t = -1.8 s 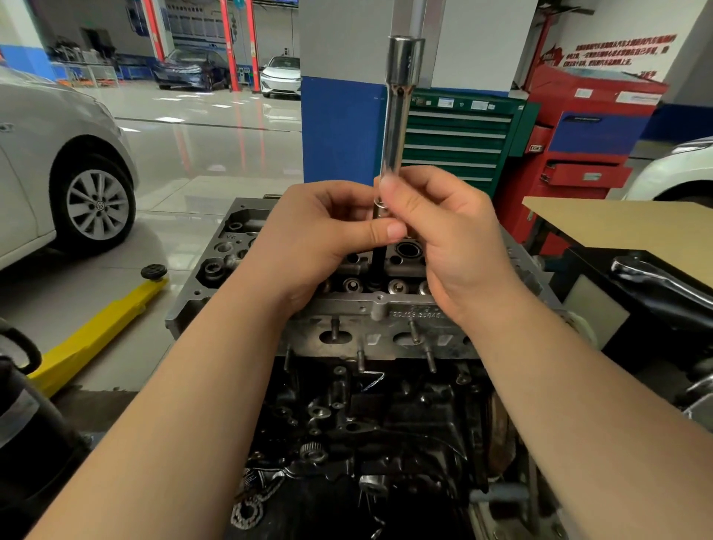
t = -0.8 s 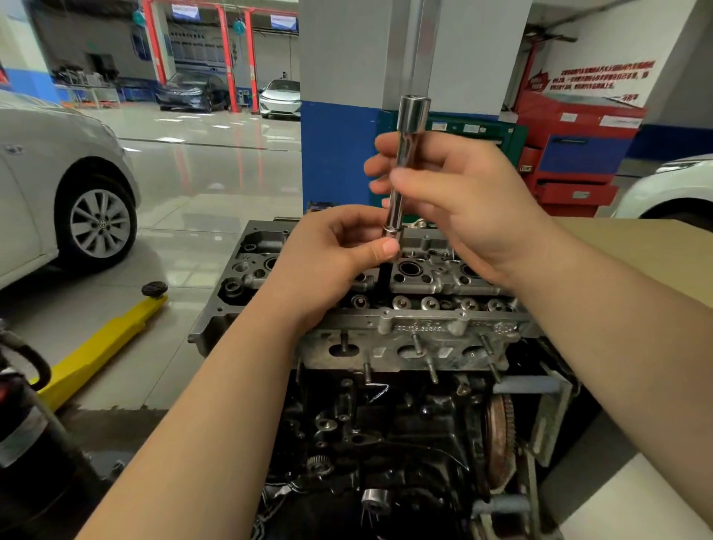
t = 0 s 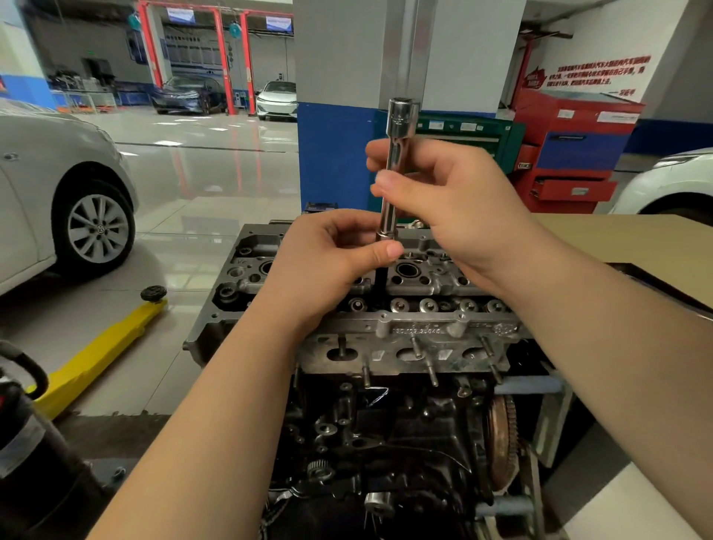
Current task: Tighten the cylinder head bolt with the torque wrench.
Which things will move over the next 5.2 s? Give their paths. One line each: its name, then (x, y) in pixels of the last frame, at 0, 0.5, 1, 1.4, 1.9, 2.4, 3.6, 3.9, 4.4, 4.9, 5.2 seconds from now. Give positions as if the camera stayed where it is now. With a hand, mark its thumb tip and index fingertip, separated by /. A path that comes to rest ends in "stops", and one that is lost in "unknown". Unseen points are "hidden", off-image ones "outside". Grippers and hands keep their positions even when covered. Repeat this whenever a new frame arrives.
left hand: (398, 250)/(389, 226) (389, 243)/(388, 228) (389, 248)/(389, 225) (388, 248)/(390, 227) (389, 251)/(391, 235) (388, 255)/(386, 224) (391, 249)/(383, 220) (395, 253)/(387, 236) (400, 241)/(387, 232) (408, 253)/(383, 245) (393, 256)/(402, 238)
right hand: (380, 181)/(373, 149) (389, 183)/(380, 160) (395, 185)/(381, 158) (383, 178)/(373, 152) (389, 184)/(376, 159) (381, 183)/(372, 159) (373, 186)/(385, 171) (377, 176)/(375, 163) (379, 180)/(390, 163) (366, 185)/(387, 174) (378, 187)/(380, 169)

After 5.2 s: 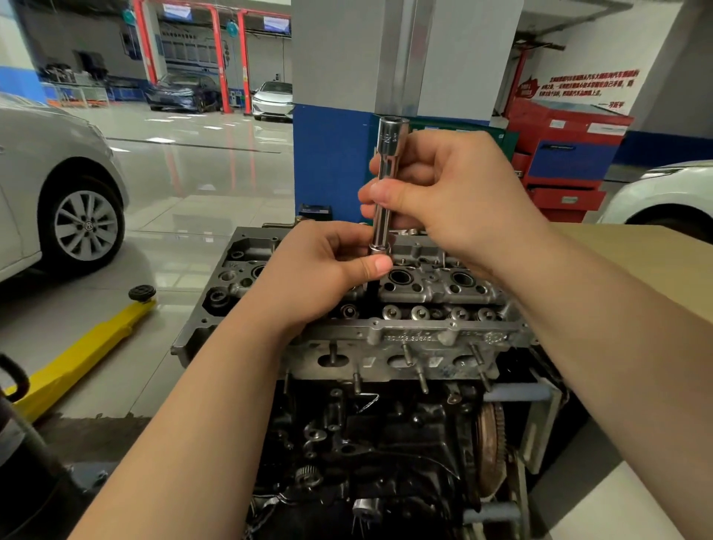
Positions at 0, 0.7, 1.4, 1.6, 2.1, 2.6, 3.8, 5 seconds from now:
chrome extension bar with socket bit: (383, 209) (385, 212) (394, 214) (384, 212) (390, 214) (394, 213) (397, 218) (392, 213)
ratchet torque wrench with dark grip: (673, 315) (673, 315) (694, 328) (671, 319) (681, 120) (685, 40) (569, 19) (481, 69)
left hand: (386, 264)/(395, 246) (389, 255)/(402, 230) (401, 232)/(412, 222) (391, 232)/(403, 231) (397, 236)/(408, 231) (399, 233)/(399, 238) (398, 235)/(410, 239) (392, 232)/(408, 231)
right hand: (372, 196)/(375, 178) (359, 180)/(374, 170) (602, 297)/(616, 292) (588, 287)/(592, 279) (535, 58)/(535, 103) (422, 64)/(493, 118) (414, 71)/(481, 96) (398, 90)/(429, 132)

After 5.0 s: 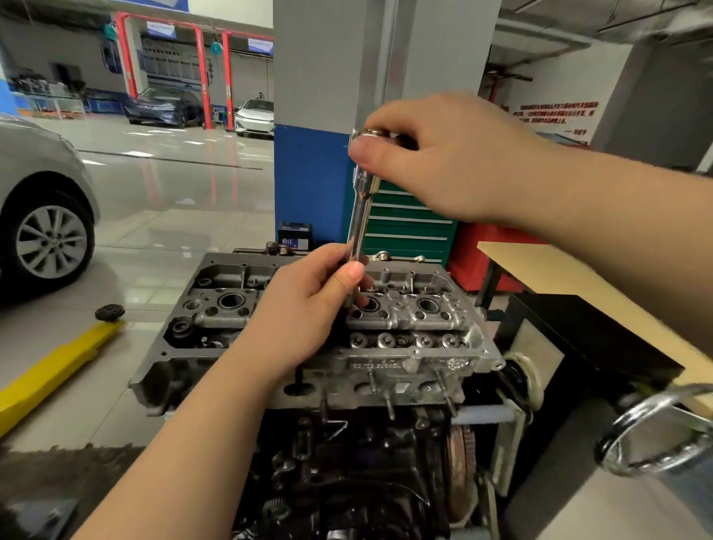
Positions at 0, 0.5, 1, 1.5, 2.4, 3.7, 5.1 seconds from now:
chrome extension bar with socket bit: (355, 245) (349, 250) (344, 255) (347, 258) (357, 254) (356, 248) (352, 252)
ratchet torque wrench with dark grip: (407, 143) (371, 143) (350, 135) (343, 144) (410, 139) (542, 220) (578, 317)
left hand: (356, 264)/(371, 262) (355, 288)/(368, 266) (352, 282)/(362, 266) (380, 214)/(373, 225) (405, 221)/(363, 225) (413, 209)/(372, 231) (361, 279)/(369, 256)
right hand: (354, 136)/(388, 172) (365, 165)/(330, 148) (299, 105)/(316, 164) (270, 70)/(321, 151) (333, 88)/(394, 169) (455, 202)/(482, 220) (486, 278)/(473, 262)

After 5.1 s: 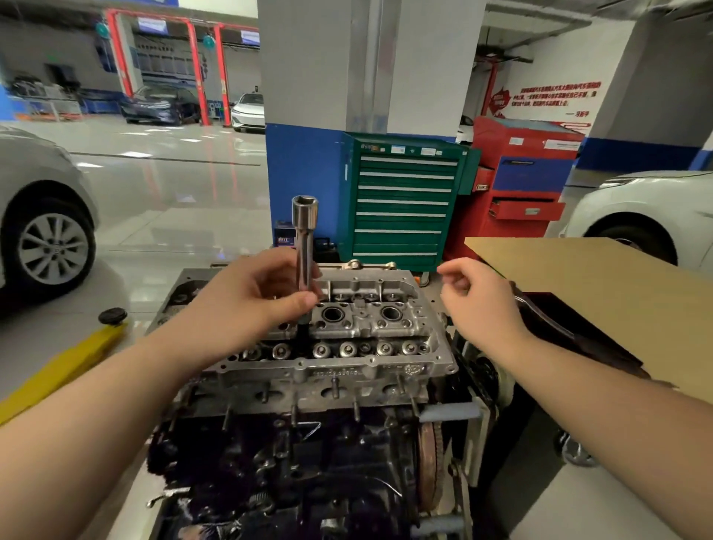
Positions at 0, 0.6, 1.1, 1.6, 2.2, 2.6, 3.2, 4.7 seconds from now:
chrome extension bar with socket bit: (304, 273) (250, 233) (232, 248) (225, 251) (224, 249) (224, 246) (215, 246) (208, 253)
left hand: (314, 298)/(320, 277) (248, 259)/(262, 236) (228, 270)/(242, 248) (228, 272)/(231, 250) (215, 269)/(225, 238) (227, 270)/(222, 232) (216, 266)/(218, 235) (213, 252)/(207, 246)
right hand: (447, 285)/(435, 270) (238, 313)/(226, 296) (219, 318)/(210, 312) (217, 327)/(211, 289) (228, 325)/(213, 313) (221, 323)/(207, 307) (222, 322)/(212, 304) (214, 180)/(180, 152)

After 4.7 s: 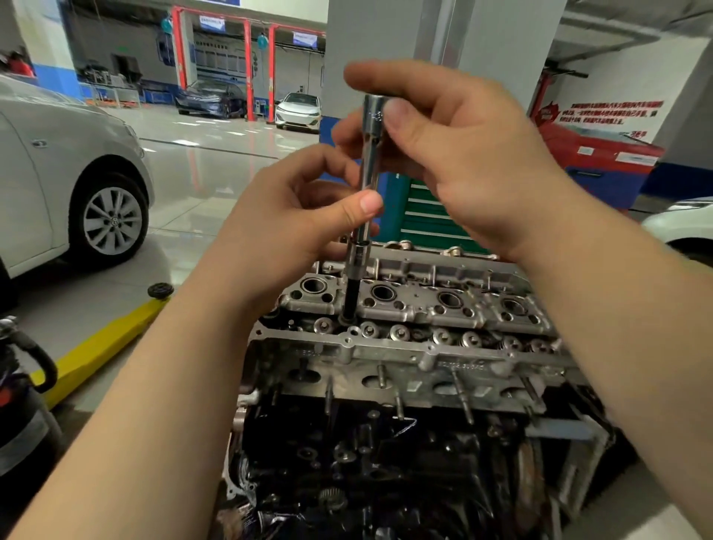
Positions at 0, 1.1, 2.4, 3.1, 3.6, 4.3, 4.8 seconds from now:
chrome extension bar with socket bit: (363, 206) (364, 210) (360, 210) (367, 208) (365, 204) (363, 200) (377, 212)
ratchet torque wrench with dark grip: (665, 329) (665, 329) (665, 329) (665, 329) (665, 329) (665, 329) (702, 331)
left hand: (373, 204)/(355, 200) (295, 282)/(287, 268) (298, 262)/(308, 258) (376, 272)/(378, 251) (404, 244)/(391, 206) (407, 251)/(373, 248) (423, 128)/(402, 173)
right hand: (396, 116)/(360, 82) (350, 101)/(380, 139) (321, 115)/(370, 183) (328, 67)/(383, 119) (370, 92)/(383, 125) (352, 87)/(374, 100) (617, 295)/(636, 286)

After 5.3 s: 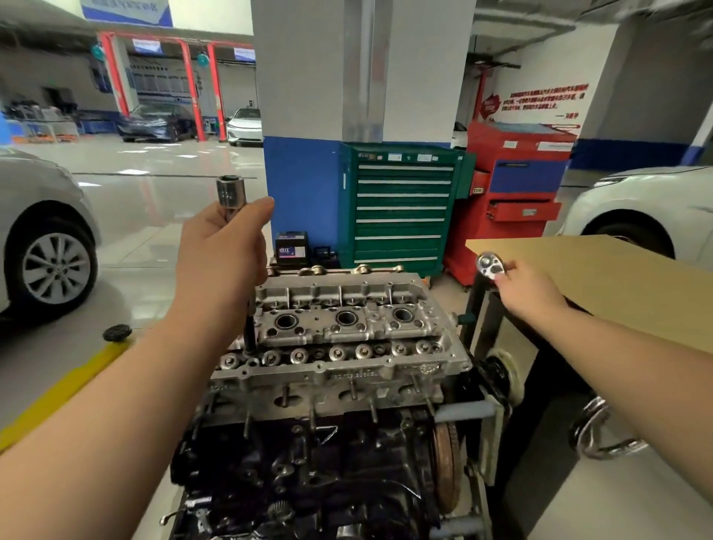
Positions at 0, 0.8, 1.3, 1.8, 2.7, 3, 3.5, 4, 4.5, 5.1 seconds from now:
chrome extension bar with socket bit: (242, 265) (235, 261) (230, 264) (240, 264) (226, 275) (229, 270) (239, 261) stops
ratchet torque wrench with dark grip: (535, 298) (263, 147) (229, 140) (266, 160) (110, 167) (149, 160) (200, 148) (282, 163) (360, 177) (340, 182)
left hand: (268, 200)/(255, 228) (266, 209)/(250, 241) (259, 209)/(238, 247) (258, 205)/(256, 240) (269, 217)/(237, 253) (265, 219)/(242, 243) (270, 178)/(271, 169) (286, 162)/(272, 167) (280, 185)/(273, 173) (276, 190)/(262, 186)
right hand: (493, 272)/(497, 270) (219, 134)/(266, 177) (188, 127)/(263, 181) (204, 142)/(260, 188) (126, 115)/(201, 185) (157, 98)/(198, 163) (209, 72)/(225, 145) (297, 156)/(283, 159) (289, 181)/(308, 161) (300, 181)/(323, 179)

